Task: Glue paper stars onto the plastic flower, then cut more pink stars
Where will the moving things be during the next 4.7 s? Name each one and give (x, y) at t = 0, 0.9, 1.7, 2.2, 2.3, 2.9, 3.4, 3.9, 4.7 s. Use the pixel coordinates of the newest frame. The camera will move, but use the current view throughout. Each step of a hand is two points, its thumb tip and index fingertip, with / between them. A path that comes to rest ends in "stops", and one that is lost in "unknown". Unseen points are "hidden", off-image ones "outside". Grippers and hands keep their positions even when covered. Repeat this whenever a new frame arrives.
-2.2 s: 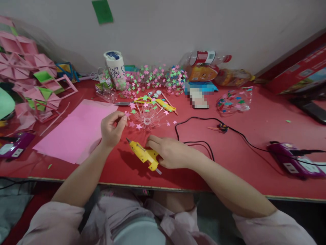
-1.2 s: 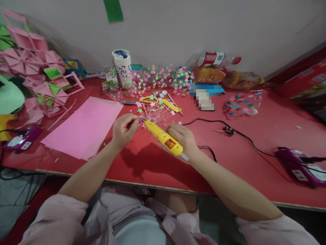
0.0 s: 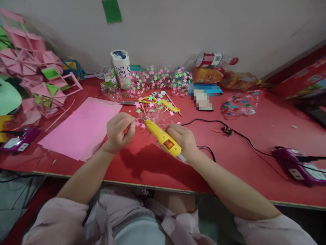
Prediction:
yellow hot glue gun: (162, 138) (150, 152) stops
small pink paper star: (137, 122) (153, 133) (154, 129) stops
left hand: (133, 122)/(136, 125) (149, 133)/(149, 140) (147, 130)/(149, 123) (148, 130)/(150, 128) (148, 130)/(150, 129) (146, 132)/(151, 129) (148, 133)/(151, 131) (148, 131)/(151, 131) (150, 128)/(150, 130)
right hand: (159, 139)/(166, 142) (159, 135)/(157, 136) (160, 131)/(157, 132) (155, 132)/(154, 134) stops

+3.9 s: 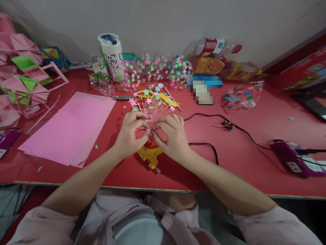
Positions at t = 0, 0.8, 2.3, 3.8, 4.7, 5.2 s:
small pink paper star: (149, 130) (150, 129) (149, 128) (144, 122) (141, 119) hidden
left hand: (145, 130)/(149, 130) (148, 127)/(148, 128) (147, 125)/(147, 127) (141, 125)/(147, 114) (135, 122)/(140, 114) (126, 120)/(134, 108)
right hand: (153, 130)/(153, 131) (153, 129)/(153, 131) (153, 130)/(151, 132) (160, 126)/(156, 128) (173, 118)/(167, 117) (182, 111)/(175, 108)

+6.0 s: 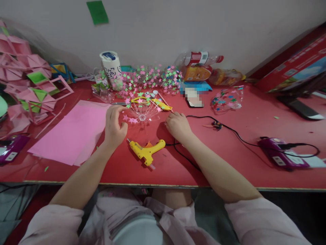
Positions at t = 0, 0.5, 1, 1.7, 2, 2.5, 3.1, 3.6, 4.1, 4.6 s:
yellow hot glue gun: (143, 152) (143, 152) (143, 152) (142, 153) (150, 139) (155, 133) (155, 133) (155, 133) (155, 133) (142, 143)
small pink paper star: (169, 115) (171, 111) (149, 135) (128, 117) (124, 112) (133, 119) (133, 120) (133, 120) stops
left hand: (121, 122)/(127, 110) (136, 129)/(141, 124) (146, 134)/(146, 137) (126, 117)/(127, 118) (122, 113)/(124, 114) (130, 119)/(131, 121) (130, 120)/(132, 122) (130, 119)/(132, 123) (130, 120)/(132, 122) (130, 118)/(131, 120)
right hand: (167, 122)/(167, 123) (173, 112)/(171, 114) (149, 134)/(152, 135) (152, 152)/(146, 150) (153, 139)/(149, 134) (149, 141)/(157, 139) (149, 139)/(159, 139) (149, 138)/(160, 139) (150, 137)/(160, 139) (152, 145)/(145, 141)

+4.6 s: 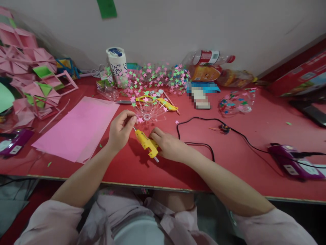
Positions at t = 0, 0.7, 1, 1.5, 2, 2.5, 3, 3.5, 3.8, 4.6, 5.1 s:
small pink paper star: (137, 117) (152, 133) (152, 134) (158, 125) (156, 124) (155, 128) stops
left hand: (135, 117)/(136, 119) (150, 133)/(149, 137) (152, 133)/(150, 138) (146, 127)/(148, 120) (150, 127)/(151, 122) (151, 128)/(152, 126) (150, 130)/(152, 128) (151, 130)/(152, 128) (150, 129)/(152, 128) (151, 127)/(151, 128) (152, 126)/(150, 129)
right hand: (156, 146)/(149, 141) (158, 135)/(156, 137) (157, 137)/(155, 136) (162, 126)/(161, 130) (159, 126)/(159, 127) (157, 129)/(154, 130) (157, 130)/(155, 132) (158, 127)/(156, 129) stops

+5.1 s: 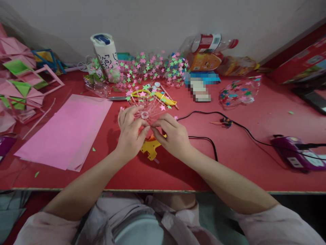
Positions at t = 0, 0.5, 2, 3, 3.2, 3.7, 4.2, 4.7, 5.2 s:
small pink paper star: (151, 127) (151, 126) (153, 125) (143, 120) stops
small pink paper star: (176, 118) (176, 118) (176, 118) (176, 118) (176, 118) hidden hidden hidden (153, 136)
left hand: (148, 125)/(146, 128) (148, 126)/(147, 127) (148, 127)/(150, 126) (137, 117)/(134, 116) (132, 115)/(128, 118) (130, 117)/(126, 126) (127, 115)/(123, 116) (132, 120)/(131, 129) (151, 137)/(151, 139)
right hand: (154, 127)/(151, 128) (154, 127)/(151, 128) (156, 126)/(154, 128) (183, 104)/(178, 105) (179, 108)/(175, 108) (177, 116)/(179, 115) (177, 118)/(175, 118) (176, 115)/(174, 116) (155, 133)/(157, 133)

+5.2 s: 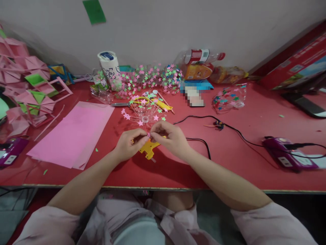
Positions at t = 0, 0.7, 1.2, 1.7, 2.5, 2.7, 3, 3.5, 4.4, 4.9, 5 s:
yellow hot glue gun: (148, 148) (144, 147) (144, 150) (155, 134) (154, 135) (154, 135) (154, 136) (154, 136) (145, 147) stops
small pink paper star: (149, 135) (126, 118) (118, 112) (131, 118) (133, 120) (133, 121) (133, 121) (132, 121) (127, 118) (144, 131) (147, 133)
left hand: (147, 137)/(148, 139) (125, 120)/(125, 124) (116, 112)/(117, 115) (130, 120)/(130, 122) (131, 122)/(132, 125) (131, 122)/(131, 126) (131, 122)/(132, 125) (131, 122)/(131, 125) (126, 121)/(127, 123) (143, 131)/(142, 135) (145, 133)/(144, 137)
right hand: (151, 133)/(153, 134) (158, 145)/(149, 140) (154, 146)/(147, 144) (150, 138)/(156, 137) (149, 138)/(160, 139) (149, 138)/(160, 139) (149, 138)/(160, 139) (149, 139)/(160, 140) (149, 149)/(149, 145) (152, 135)/(151, 136) (152, 136)/(150, 136)

